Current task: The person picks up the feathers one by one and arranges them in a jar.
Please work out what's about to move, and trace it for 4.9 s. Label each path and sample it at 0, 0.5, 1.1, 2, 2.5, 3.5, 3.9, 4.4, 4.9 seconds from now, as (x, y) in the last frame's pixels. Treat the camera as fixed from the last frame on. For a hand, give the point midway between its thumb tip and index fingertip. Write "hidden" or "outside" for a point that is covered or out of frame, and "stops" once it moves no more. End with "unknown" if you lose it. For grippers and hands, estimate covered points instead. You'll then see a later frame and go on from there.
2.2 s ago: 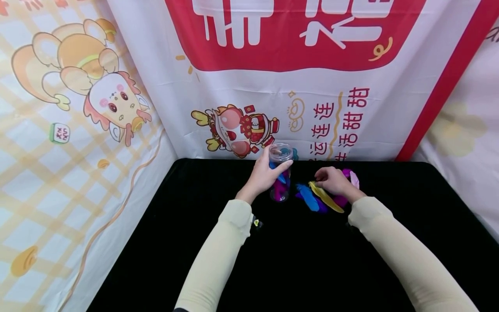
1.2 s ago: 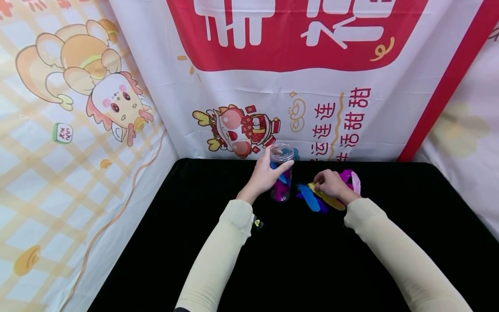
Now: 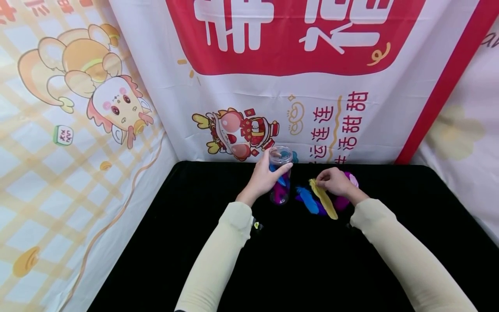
yellow feather: (324, 199) (324, 197) (319, 194) (317, 188) (314, 180) (312, 170) (311, 164) (308, 159) (306, 150)
right hand: (312, 184) (314, 180) (314, 177) (311, 172) (311, 164) (309, 151) (309, 145) (308, 141) (307, 131)

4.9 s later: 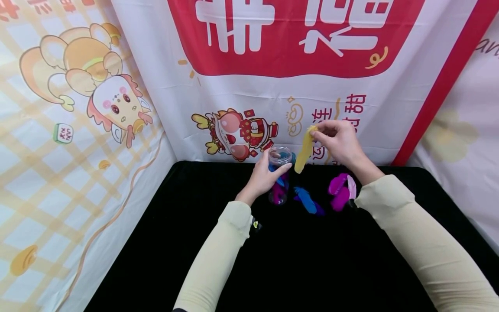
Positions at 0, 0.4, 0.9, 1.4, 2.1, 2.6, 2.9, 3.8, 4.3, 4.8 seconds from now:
yellow feather: (305, 151) (301, 143) (300, 135) (294, 130) (291, 139) (288, 147) (287, 150) (280, 152) (278, 160) (277, 165)
right hand: (306, 132) (305, 127) (305, 118) (300, 114) (294, 124) (289, 131) (286, 134) (281, 137) (278, 146) (273, 151)

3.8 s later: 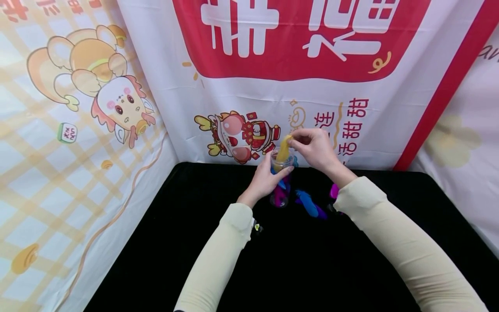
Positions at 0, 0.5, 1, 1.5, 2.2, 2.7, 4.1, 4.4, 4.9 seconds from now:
yellow feather: (283, 154) (281, 162) (279, 167) (281, 189) stops
right hand: (283, 140) (281, 149) (276, 154) (275, 154) (285, 152) (300, 158) (308, 177) (307, 181) (300, 190)

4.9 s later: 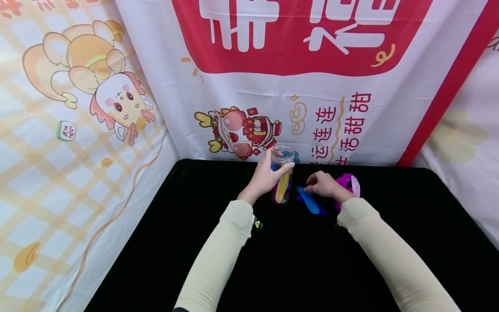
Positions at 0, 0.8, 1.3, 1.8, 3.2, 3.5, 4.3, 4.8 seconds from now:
light blue feather: (310, 201) (311, 201) (311, 186) (311, 173) (311, 155) (308, 150) (301, 143) (292, 139)
right hand: (302, 187) (301, 189) (302, 175) (306, 162) (310, 144) (308, 139) (302, 131) (296, 127)

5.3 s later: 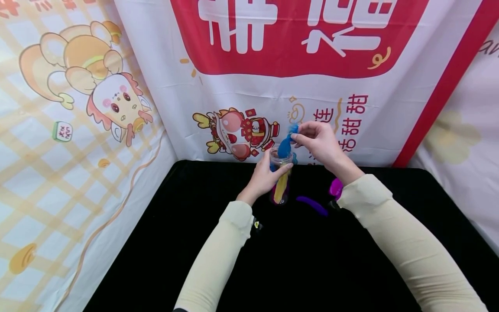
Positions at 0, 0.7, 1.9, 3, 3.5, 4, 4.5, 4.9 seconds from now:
light blue feather: (286, 145) (285, 149) (283, 157) (284, 167) (284, 167) (284, 168) (279, 189) (279, 189)
right hand: (290, 135) (286, 137) (281, 143) (281, 149) stops

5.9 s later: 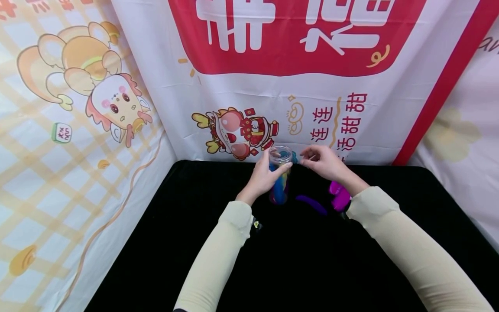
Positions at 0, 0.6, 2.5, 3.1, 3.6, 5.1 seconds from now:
dark purple feather: (312, 203) (312, 203) (312, 203) (312, 203) (312, 204) (310, 191)
right hand: (297, 158) (301, 169) (305, 191) (304, 197) (303, 197) (306, 188)

